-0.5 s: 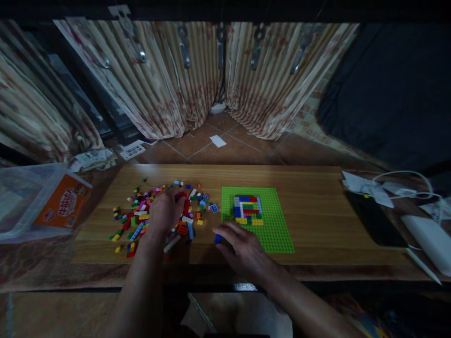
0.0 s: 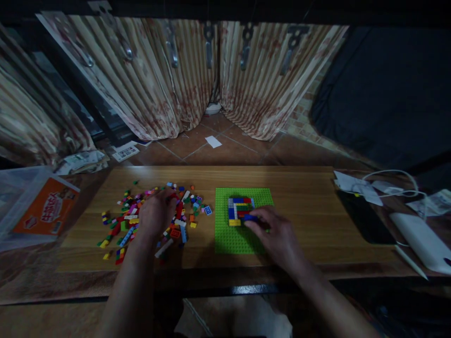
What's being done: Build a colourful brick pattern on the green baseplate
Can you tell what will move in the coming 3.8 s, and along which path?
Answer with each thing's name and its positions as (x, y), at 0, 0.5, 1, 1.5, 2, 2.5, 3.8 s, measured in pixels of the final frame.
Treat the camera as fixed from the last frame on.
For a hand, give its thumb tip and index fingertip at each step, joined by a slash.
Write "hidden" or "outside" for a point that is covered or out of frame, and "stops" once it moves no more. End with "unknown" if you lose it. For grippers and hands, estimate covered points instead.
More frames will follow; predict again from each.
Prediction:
left hand: (174, 199)/(174, 193) (206, 202)/(210, 199) (225, 214)/(230, 211) (232, 214)/(229, 204) (237, 214)/(227, 202) (237, 214)/(228, 205) (170, 204)/(176, 198)
right hand: (248, 223)/(248, 219) (251, 219)/(246, 216) (245, 218)/(241, 215) (256, 206)/(258, 200) (247, 211)/(254, 200) (246, 211)/(252, 199) (254, 205)/(253, 204)

